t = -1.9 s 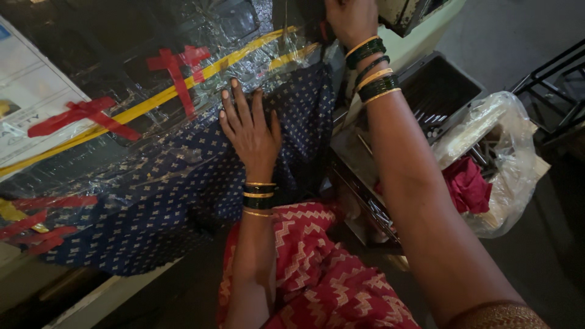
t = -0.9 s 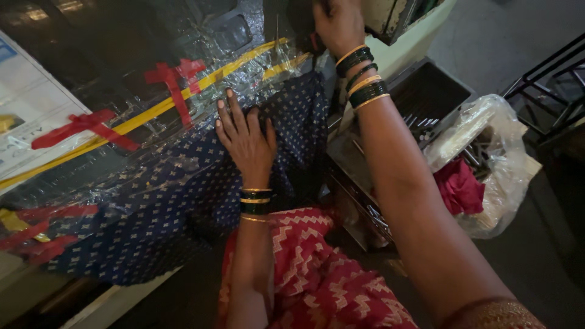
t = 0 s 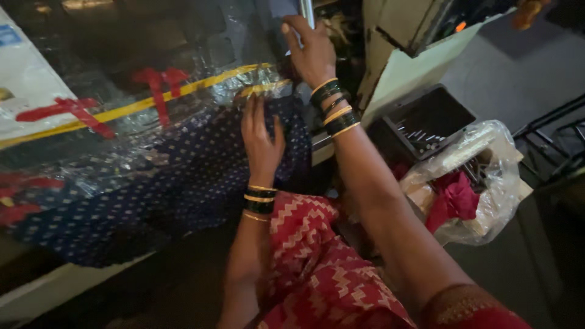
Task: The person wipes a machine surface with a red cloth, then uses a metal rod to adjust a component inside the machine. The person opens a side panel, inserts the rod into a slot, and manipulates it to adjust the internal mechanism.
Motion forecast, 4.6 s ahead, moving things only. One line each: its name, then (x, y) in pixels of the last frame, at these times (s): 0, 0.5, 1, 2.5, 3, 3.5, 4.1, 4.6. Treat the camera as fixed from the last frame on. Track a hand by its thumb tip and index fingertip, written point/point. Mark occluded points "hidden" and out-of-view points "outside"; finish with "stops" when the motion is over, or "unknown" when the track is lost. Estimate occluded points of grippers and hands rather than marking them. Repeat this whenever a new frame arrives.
sliding machine door with taped window and steel handle: (157, 96) (84, 132) (46, 166) (111, 151) (181, 141) (230, 164) stops
thin machined metal rod: hidden hidden hidden (269, 68) (333, 79) hidden hidden hidden
left hand: (275, 116)/(261, 96) (248, 111)/(215, 95) (191, 125)/(167, 121) (231, 128)/(208, 133) (225, 135)/(193, 154) (351, 164)/(343, 149) (356, 179)/(346, 161) (359, 179)/(358, 172)
right hand: (286, 30)/(287, 19) (194, 85)/(191, 57) (175, 135)/(159, 107) (265, 69)/(266, 62) (334, 83)/(336, 75) (405, 149)/(408, 145) (406, 160)/(407, 161) (400, 152)/(400, 154)

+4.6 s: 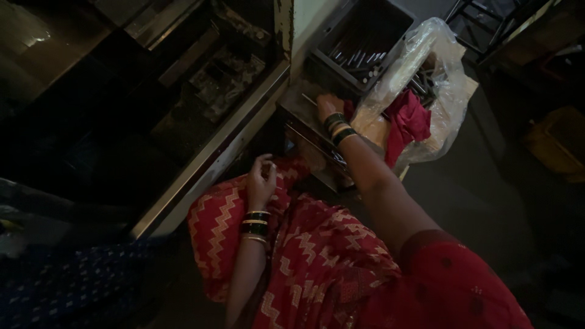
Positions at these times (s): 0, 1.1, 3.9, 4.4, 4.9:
sliding machine door with taped window and steel handle: (46, 242) (46, 242) outside outside outside
left hand: (273, 164)/(270, 155) (262, 157)/(251, 136) outside outside outside
right hand: (320, 103)/(321, 104) (275, 109)/(268, 112) unknown

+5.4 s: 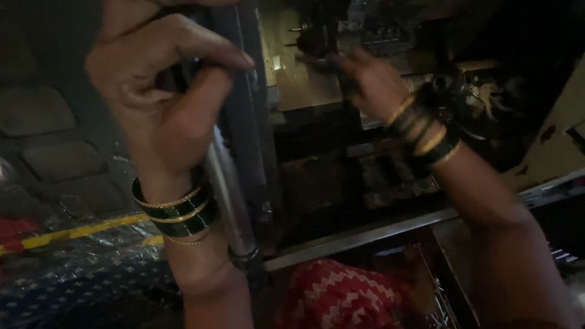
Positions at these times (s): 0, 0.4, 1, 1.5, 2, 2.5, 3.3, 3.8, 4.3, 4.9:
sliding machine door with taped window and steel handle: (64, 194) (100, 199) (111, 191) (107, 190) (126, 197) (121, 204) (110, 204) (114, 203) (116, 206) (112, 198)
thin metal rod: (318, 61) (322, 122) (308, 116) (296, 109) (304, 106) (307, 105) (306, 105) stops
left hand: (212, 52)/(236, 60) (209, 45)/(220, 59) (197, 60)/(200, 69) (192, 62)/(197, 70) (200, 68)/(204, 74) (201, 70)/(207, 72) (192, 71)/(199, 74) (196, 69)/(204, 72) (196, 77)/(205, 77) (197, 60)/(205, 67)
right hand: (356, 88)/(335, 56) (335, 129)/(331, 117) (323, 123)/(317, 114) (307, 107)/(300, 100) (328, 119)/(336, 101) (322, 126)/(336, 99) (319, 130)/(337, 99) (319, 131)/(337, 99) (320, 131)/(335, 98) (327, 100)/(332, 100)

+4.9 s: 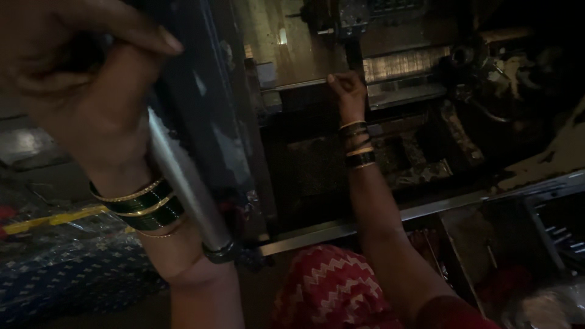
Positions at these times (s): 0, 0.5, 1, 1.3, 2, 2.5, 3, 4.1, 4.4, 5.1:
sliding machine door with taped window and steel handle: (50, 192) outside outside outside outside (69, 267) (270, 188) (368, 133) stops
left hand: (145, 33)/(155, 41) (147, 32)/(138, 29) (188, 50)/(189, 63) (204, 108)/(200, 98) (222, 158)/(210, 149) (318, 140)/(305, 135) (514, 124)/(495, 98) outside outside outside
right hand: (329, 78)/(335, 78) (364, 134)/(362, 124) (414, 189)/(411, 179) (433, 206)/(428, 196) (504, 242)/(495, 229) (524, 255)/(514, 242) outside outside outside outside

